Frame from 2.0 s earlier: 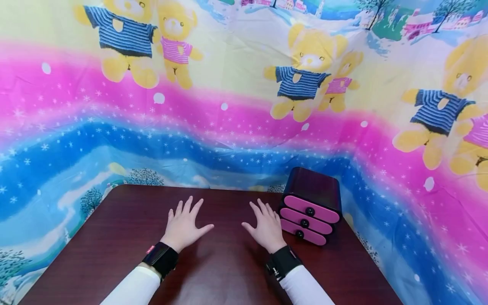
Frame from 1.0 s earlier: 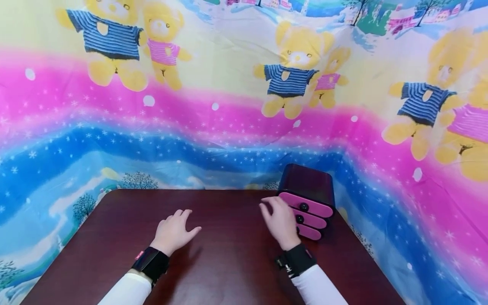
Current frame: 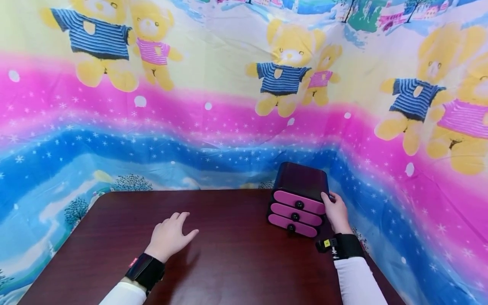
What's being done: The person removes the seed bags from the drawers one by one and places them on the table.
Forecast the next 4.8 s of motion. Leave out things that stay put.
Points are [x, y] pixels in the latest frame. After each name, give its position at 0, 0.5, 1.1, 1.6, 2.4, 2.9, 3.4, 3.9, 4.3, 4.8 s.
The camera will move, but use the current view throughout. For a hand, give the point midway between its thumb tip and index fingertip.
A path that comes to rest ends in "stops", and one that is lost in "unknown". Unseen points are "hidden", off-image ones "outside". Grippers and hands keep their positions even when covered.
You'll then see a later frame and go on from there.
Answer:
black and pink three-drawer cabinet: [299, 196] [285, 198] [257, 198] [239, 198] [223, 197] [223, 195] stops
pink drawer with black knob: [300, 202] [287, 206] [258, 208] [240, 207] [225, 207] stops
left hand: [192, 223] [191, 224] [189, 226] [191, 222] [196, 194] [196, 190] [196, 190] [195, 191] [193, 195] [193, 197]
right hand: [329, 192] [314, 193] [284, 191] [265, 189] [249, 187] [248, 185] [242, 189] [219, 210] [219, 210] [220, 216]

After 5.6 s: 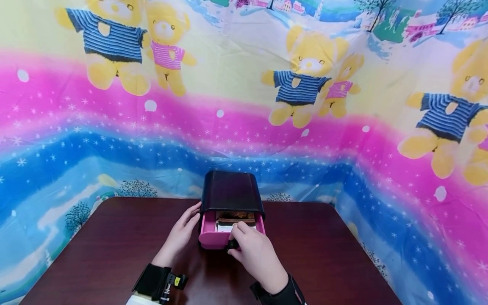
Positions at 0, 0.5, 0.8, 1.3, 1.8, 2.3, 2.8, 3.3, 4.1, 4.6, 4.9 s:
pink drawer with black knob: [232, 230] [232, 235] [233, 239] stops
seed bag with orange flowers: [235, 220] [235, 220] [235, 220] [235, 220] [235, 220] [235, 220] [235, 220] [236, 232] [234, 233] [238, 222] [263, 196]
right hand: [230, 249] [231, 261] [232, 270] [231, 276] [229, 276] [257, 242] [254, 244] [254, 244] [250, 245] [254, 228] [280, 207]

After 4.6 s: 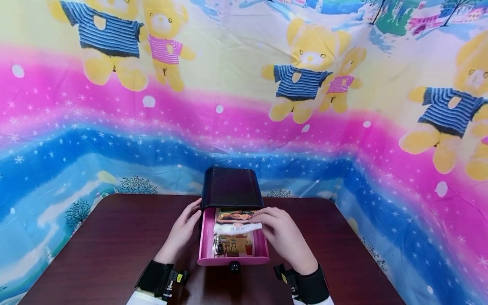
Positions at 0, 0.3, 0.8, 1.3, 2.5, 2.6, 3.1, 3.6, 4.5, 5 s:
seed bag with orange flowers: [237, 223] [262, 196] [288, 189] [280, 212] [276, 230] [275, 230] [272, 224] [272, 218] [271, 215] [268, 217]
right hand: [255, 225] [281, 204] [301, 199] [290, 217] [284, 237] [280, 239] [273, 242] [269, 237] [269, 231] [263, 216]

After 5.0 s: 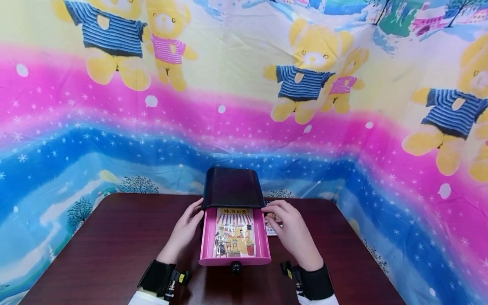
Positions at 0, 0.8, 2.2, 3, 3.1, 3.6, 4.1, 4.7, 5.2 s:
seed bag with striped shop illustration: [234, 233] [234, 233] [234, 232] [256, 208] [261, 205] [292, 188] [290, 199] [297, 212] [296, 222]
right hand: [265, 217] [251, 239] [251, 234] [271, 215] [277, 212] [303, 201] [300, 206] [309, 217] [308, 233]

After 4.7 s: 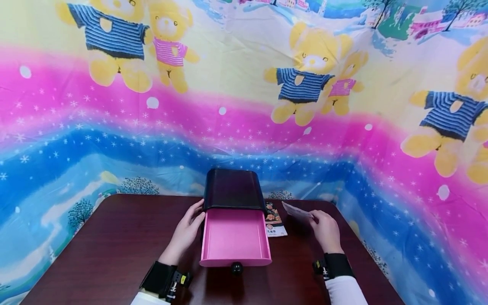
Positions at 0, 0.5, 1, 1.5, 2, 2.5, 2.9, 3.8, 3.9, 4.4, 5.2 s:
seed bag with striped shop illustration: [297, 213] [295, 223] [296, 226] [296, 226] [296, 225] [295, 223] [298, 222] [299, 221] [299, 219] [301, 216] [294, 216]
right hand: [309, 218] [308, 234] [310, 238] [305, 237] [301, 241] [301, 239] [302, 240] [299, 237] [300, 236] [305, 229] [299, 236]

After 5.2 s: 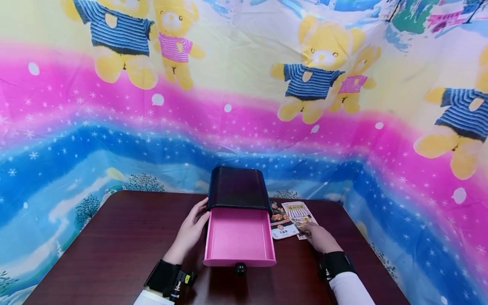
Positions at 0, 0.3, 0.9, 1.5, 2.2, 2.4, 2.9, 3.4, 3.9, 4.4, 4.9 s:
pink drawer with black knob: [239, 239] [239, 239] [239, 239] [239, 239] [240, 239] [240, 239] [239, 237] [239, 236] [239, 230] [239, 228] [239, 222]
right hand: [304, 236] [302, 238] [302, 239] [280, 219] [237, 277] [237, 275] [236, 271] [236, 267] [236, 254] [236, 251] [237, 240]

